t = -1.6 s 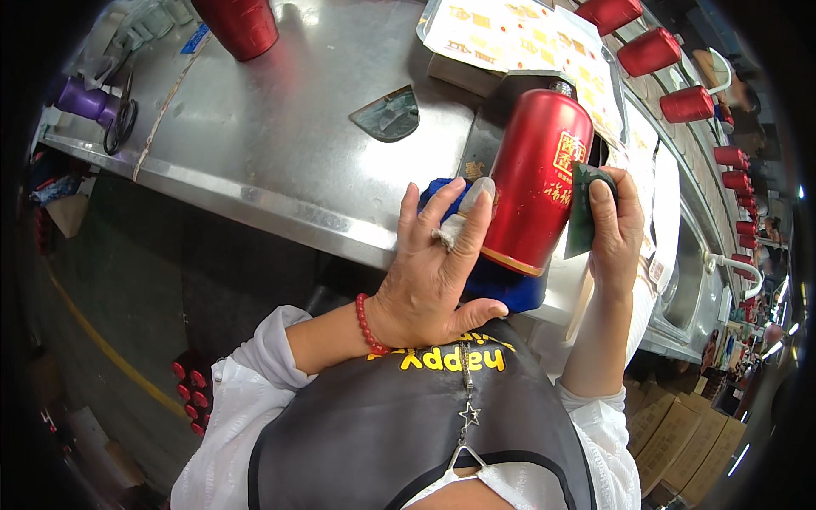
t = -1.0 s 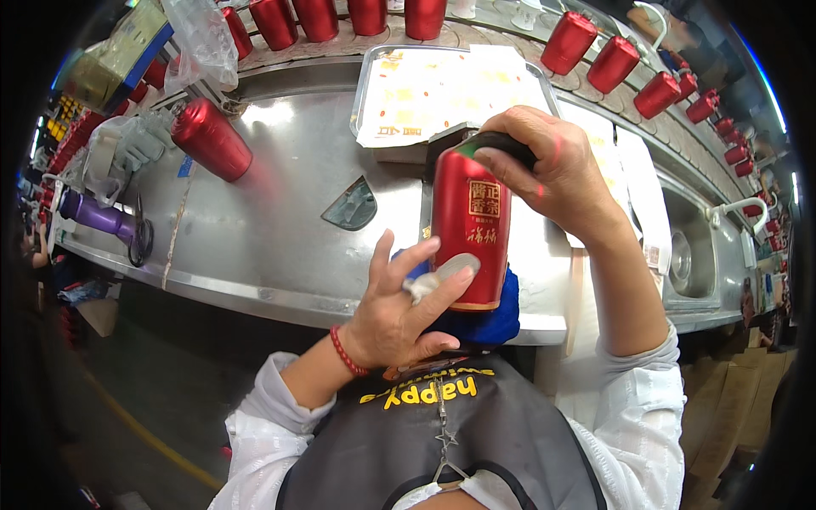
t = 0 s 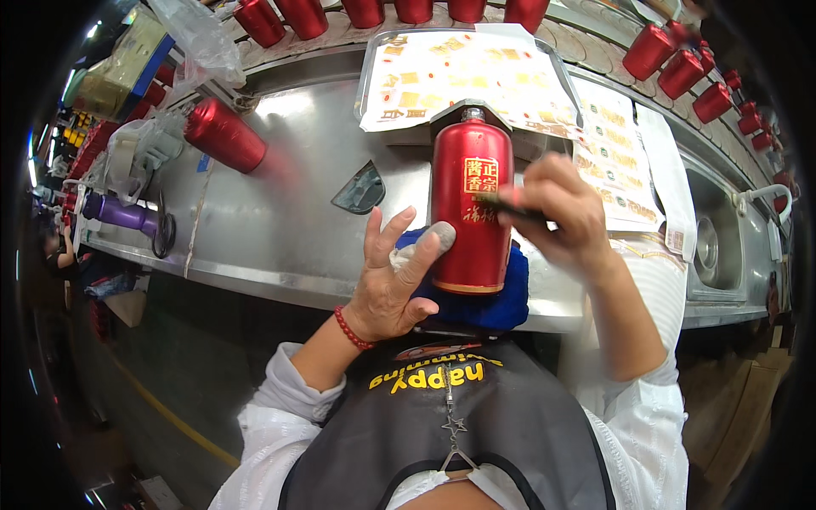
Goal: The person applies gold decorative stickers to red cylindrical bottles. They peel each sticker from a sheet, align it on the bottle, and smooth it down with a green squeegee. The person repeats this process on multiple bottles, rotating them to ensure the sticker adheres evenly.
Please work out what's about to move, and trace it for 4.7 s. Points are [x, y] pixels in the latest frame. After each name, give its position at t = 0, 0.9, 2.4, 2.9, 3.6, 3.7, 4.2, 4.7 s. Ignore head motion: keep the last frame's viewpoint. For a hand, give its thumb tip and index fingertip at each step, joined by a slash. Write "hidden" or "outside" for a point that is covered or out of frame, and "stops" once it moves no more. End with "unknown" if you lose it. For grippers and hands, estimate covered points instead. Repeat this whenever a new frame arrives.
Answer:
red bottle: [472, 204] [462, 208] [459, 209] [481, 206] [264, 463] [249, 479] [276, 434] [251, 414]
green squeegee: [507, 207] [485, 218] [512, 257] [441, 314] [319, 396] [307, 364] [302, 210] hidden
left hand: [439, 307]/[441, 230] [449, 290]/[404, 218] [468, 293]/[420, 202] [492, 101]/[498, 121] unknown
right hand: [507, 214]/[513, 192] [490, 225]/[491, 205] [514, 238]/[524, 227] [515, 277]/[523, 228] [314, 396]/[264, 372] [298, 361]/[257, 352] [314, 217]/[294, 201] [319, 233]/[299, 207]

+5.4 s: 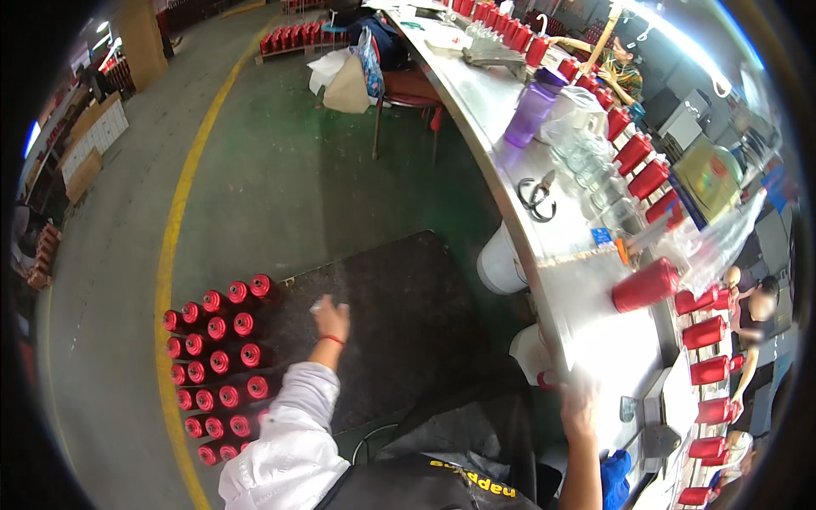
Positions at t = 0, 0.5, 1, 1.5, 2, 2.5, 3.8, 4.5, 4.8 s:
red bottle: hidden hidden [715, 390] [704, 378] [710, 447] [637, 459] [633, 458] [624, 464] [624, 465]
dark gray-green squeegee: [629, 408] [629, 408] [629, 408] [621, 400] [628, 380] stops
left hand: [342, 306]/[326, 294] [599, 399]/[611, 379] [603, 417]/[608, 407] [604, 409]/[621, 393] [691, 463]/[720, 417] [669, 458]/[656, 452] [606, 489]/[649, 457] [600, 493]/[646, 464] [600, 493]/[643, 455]
right hand: [563, 389]/[575, 365] [665, 477]/[665, 470] [720, 397]/[726, 390] [723, 366]/[726, 371] [740, 438]/[735, 438] [664, 460]/[654, 451] [662, 486]/[661, 480] [678, 420]/[681, 420] [689, 417]/[690, 419]

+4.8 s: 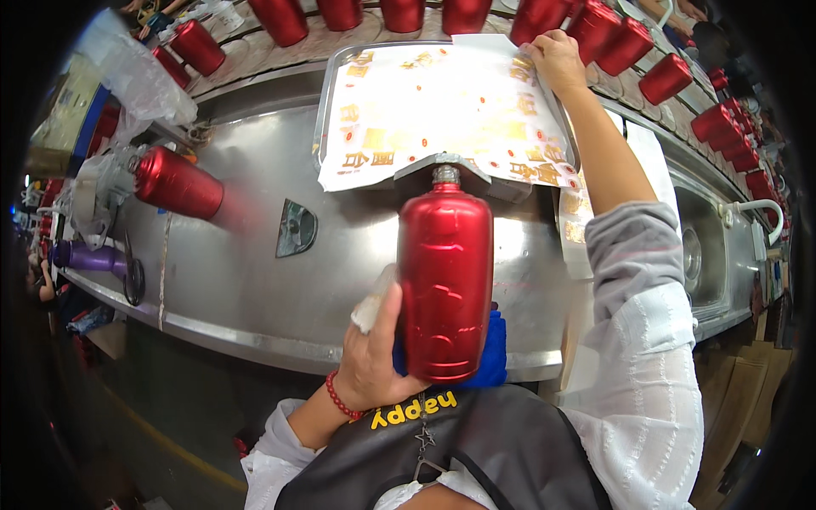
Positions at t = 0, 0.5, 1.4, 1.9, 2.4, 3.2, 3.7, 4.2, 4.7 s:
gold Chinese-character sticker: [523, 69] [530, 223] [455, 265] [455, 261] stops
left hand: [443, 363]/[405, 286] [450, 359]/[397, 268] [417, 276]/[403, 204] [446, 285]/[402, 204] [449, 289]/[400, 204] [441, 250]/[406, 187] [442, 278]/[396, 187] unknown
right hand: [524, 48]/[533, 46] [571, 178]/[570, 172] [458, 212]/[476, 202] [454, 210]/[473, 198] [452, 211]/[472, 204] [469, 272]/[488, 197] [475, 281]/[491, 202] [472, 290]/[491, 202] [469, 298]/[490, 205]

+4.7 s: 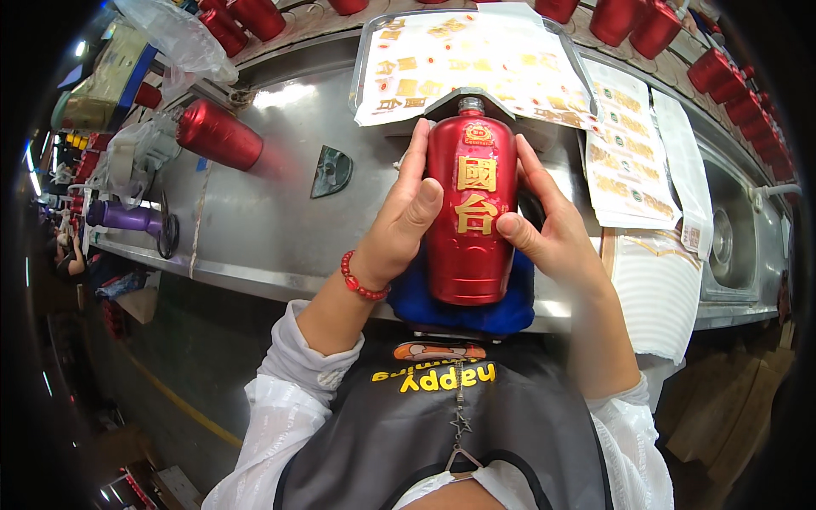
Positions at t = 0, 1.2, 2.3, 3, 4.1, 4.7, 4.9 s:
green squeegee: hidden [527, 210] [527, 211] hidden [552, 168] [516, 162] [499, 161]
left hand: [429, 178]/[428, 127] [471, 170]/[477, 120] [468, 128]/[463, 93] [482, 203]/[494, 153] [477, 210]/[501, 143] [474, 297]/[435, 210] [471, 294]/[428, 209]
right hand: [494, 221]/[516, 143] [483, 234]/[519, 143] [484, 233]/[519, 145] [508, 208]/[531, 131] [539, 141]/[543, 142] [472, 140]/[463, 126] [473, 230]/[459, 204]

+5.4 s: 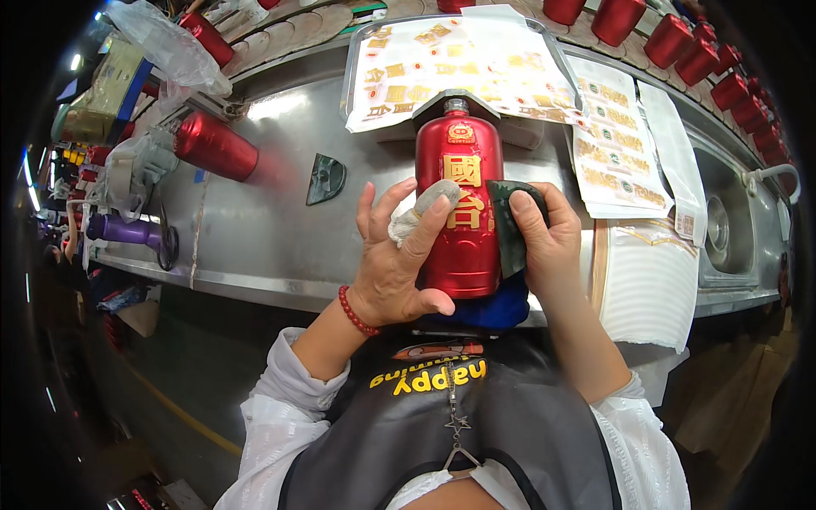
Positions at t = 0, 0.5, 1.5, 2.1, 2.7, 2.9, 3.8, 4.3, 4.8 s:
green squeegee: [513, 222] [521, 236] hidden hidden hidden hidden hidden hidden hidden
gold Chinese-character sticker: [462, 182] [459, 168] [441, 188] [467, 183] [467, 186] [469, 192] [467, 175] stops
gold band sticker with green emblem: hidden hidden [607, 92] [633, 85] [605, 182] [620, 168] [555, 250] [476, 248] [470, 248]
left hand: [456, 316]/[448, 200] [465, 262]/[491, 197] [438, 277]/[464, 233] [463, 230]/[490, 176] [463, 167]/[491, 133] [470, 209]/[497, 170] [464, 280]/[477, 262] [414, 243]/[409, 256] [407, 237]/[405, 253]
right hand: [514, 194]/[506, 196] [530, 215]/[524, 210] [638, 89]/[644, 92] [668, 39]/[682, 52] [683, 130]/[706, 145] [684, 143]/[707, 158] [683, 227]/[695, 220] [545, 239]/[549, 252] [542, 239]/[541, 251]

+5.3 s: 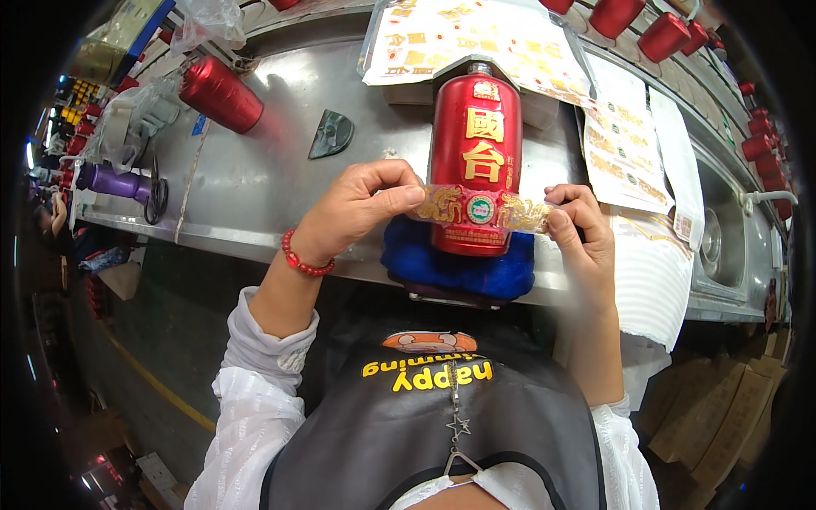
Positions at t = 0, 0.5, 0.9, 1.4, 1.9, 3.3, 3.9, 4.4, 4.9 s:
green squeegee: hidden hidden hidden hidden [535, 207] [528, 229] [541, 220] [577, 193] [559, 210]
gold Chinese-character sticker: [485, 138] [485, 138] [485, 138] [485, 138] [484, 137] [509, 141] [468, 134] [449, 133] [451, 135]
gold band sticker with green emblem: [481, 209] [480, 210] [480, 210] [480, 209] [479, 210] [460, 197] [464, 204] stops
left hand: [421, 192]/[413, 209] [423, 193]/[415, 208] [424, 193]/[419, 208] [416, 177]/[416, 167] [469, 193]/[430, 131] [477, 250]/[497, 211] [470, 251]/[441, 162] [475, 256]/[427, 159] [480, 259]/[429, 156]
right hand: [548, 214]/[544, 227] [544, 213]/[542, 228] [540, 213]/[539, 227] [553, 204]/[548, 199] [502, 204]/[520, 150] [529, 209]/[532, 202] [540, 212]/[546, 186] [562, 230]/[560, 186] [549, 231]/[557, 184]

